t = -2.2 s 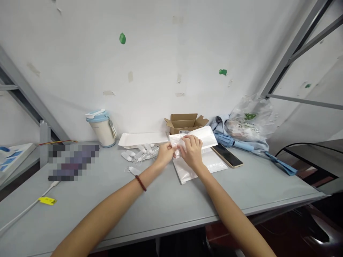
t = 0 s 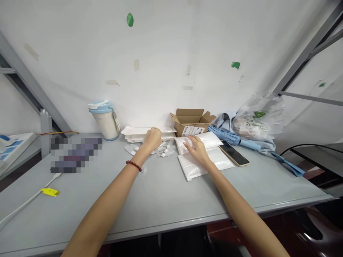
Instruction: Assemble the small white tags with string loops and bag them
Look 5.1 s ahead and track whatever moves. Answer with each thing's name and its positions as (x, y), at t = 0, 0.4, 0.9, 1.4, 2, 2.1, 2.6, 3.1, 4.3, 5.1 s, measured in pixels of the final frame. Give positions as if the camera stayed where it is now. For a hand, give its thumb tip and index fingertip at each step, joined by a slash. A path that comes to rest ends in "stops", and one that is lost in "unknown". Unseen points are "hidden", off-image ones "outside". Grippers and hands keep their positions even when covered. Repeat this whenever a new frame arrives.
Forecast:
white bubble mailer: (148, 130) (148, 129) (148, 130) (151, 132) (174, 138) (176, 137) (174, 143) (191, 151) stops
small white tag with string loop: (144, 168) (144, 168) (144, 168) (144, 168) (144, 168) (144, 168) (144, 168) (144, 168) hidden (138, 145)
left hand: (157, 136)/(161, 135) (153, 135)/(157, 133) (153, 136)/(155, 138) (156, 143)/(160, 138) (174, 152)/(175, 150) (165, 143)/(165, 143) (153, 140)/(152, 138) (172, 154)/(170, 149) (160, 148)/(157, 151) (143, 142)/(146, 139)
right hand: (185, 142)/(185, 136) (182, 145)/(183, 139) (182, 146)/(183, 140) (178, 146)/(183, 132) (186, 146)/(180, 137) (189, 145)/(183, 135) (179, 151)/(172, 138) (170, 159)/(171, 140) (177, 153)/(174, 141) (179, 150)/(178, 138)

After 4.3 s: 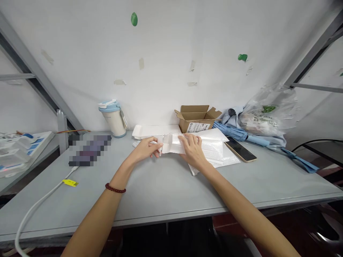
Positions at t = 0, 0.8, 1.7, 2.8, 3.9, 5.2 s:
small white tag with string loop: hidden (145, 141) (157, 138) (161, 142) hidden hidden
small white tag with string loop: hidden hidden hidden hidden (155, 142) (164, 137)
left hand: (165, 144)/(162, 147) (149, 139)/(152, 135) (156, 139)/(158, 137) (158, 141)/(164, 140) (150, 141)/(156, 141) (164, 140)/(162, 134)

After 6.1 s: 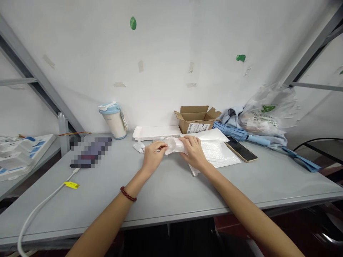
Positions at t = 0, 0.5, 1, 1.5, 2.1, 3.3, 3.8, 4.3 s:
white bubble mailer: (194, 148) (193, 150) (192, 149) (188, 151) (184, 147) (210, 149) (214, 154) (215, 155)
left hand: (168, 147)/(170, 147) (169, 152)/(175, 155) (163, 149)/(170, 146) (173, 152)/(169, 153) (168, 146)/(168, 145) (189, 161)/(186, 156) (193, 166)/(189, 153) (188, 164)/(190, 162)
right hand: (182, 149)/(179, 140) (180, 152)/(175, 143) (180, 151)/(176, 142) (177, 157)/(172, 144) (182, 150)/(171, 147) (184, 144)/(183, 139) (189, 146)/(189, 144) (189, 146)/(192, 147)

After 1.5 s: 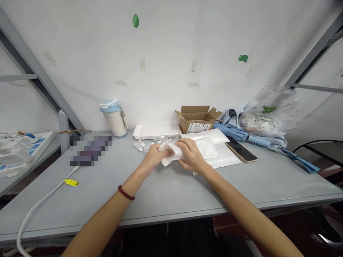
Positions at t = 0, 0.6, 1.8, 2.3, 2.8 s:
white bubble mailer: (189, 151) (185, 146) (211, 149) (215, 154) (216, 155)
left hand: (174, 151)/(170, 152) (169, 145)/(169, 144) (190, 160)/(187, 156) (193, 166)/(190, 153) (188, 164)/(190, 161)
right hand: (178, 156)/(173, 143) (183, 149)/(172, 146) (185, 143)/(184, 138) (190, 146)/(190, 144) (190, 145)/(192, 147)

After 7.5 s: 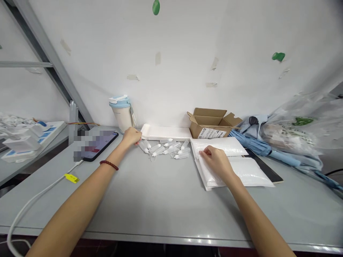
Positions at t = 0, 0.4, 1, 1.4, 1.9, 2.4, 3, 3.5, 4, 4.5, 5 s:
white bubble mailer: (166, 132) (165, 130) (163, 132) (180, 143) (199, 155) (202, 156) (202, 157) (201, 158) (207, 154) stops
small white tag with string loop: (143, 147) (143, 147) (143, 147) hidden hidden hidden hidden hidden (146, 149) (150, 148) (145, 143)
left hand: (142, 137)/(143, 138) (145, 129)/(144, 127) (137, 132)/(137, 131) (161, 138)/(157, 135) (174, 156)/(174, 154) (174, 152)/(174, 159) (176, 152)/(177, 157) (179, 156)/(175, 161) (140, 149)/(150, 143) (151, 149)/(154, 144) (150, 141)/(154, 140)
right hand: (202, 152)/(204, 157) (202, 152)/(204, 156) (192, 151)/(196, 140) (200, 152)/(191, 146) (186, 166)/(184, 143) (186, 165)/(186, 143) (185, 166)/(186, 143) (185, 165)/(184, 145) (194, 153)/(194, 143) (191, 158)/(191, 143) (191, 156)/(193, 143)

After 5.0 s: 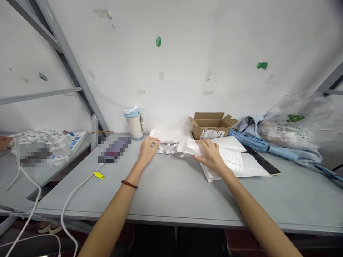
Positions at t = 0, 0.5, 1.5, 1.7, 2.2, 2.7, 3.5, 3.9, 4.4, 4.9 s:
small white tag with string loop: (154, 145) (161, 149) (171, 147) (174, 149) hidden hidden hidden hidden hidden hidden
small white tag with string loop: hidden hidden hidden (155, 150) (155, 150) (162, 155) (169, 145) (175, 147) hidden hidden
left hand: (158, 143)/(161, 142) (162, 147)/(163, 149) (173, 149)/(172, 151) (174, 149)/(174, 152) (180, 150)/(179, 156) (161, 159)/(165, 157) (166, 140)/(167, 141) (173, 147)/(174, 148) (175, 150)/(179, 149) (176, 152)/(178, 149)
right hand: (194, 154)/(194, 143) (194, 154)/(194, 144) (190, 154)/(190, 145) (190, 155)/(190, 146) (191, 156)/(190, 147) (201, 150)/(203, 136) (198, 157)/(192, 143) stops

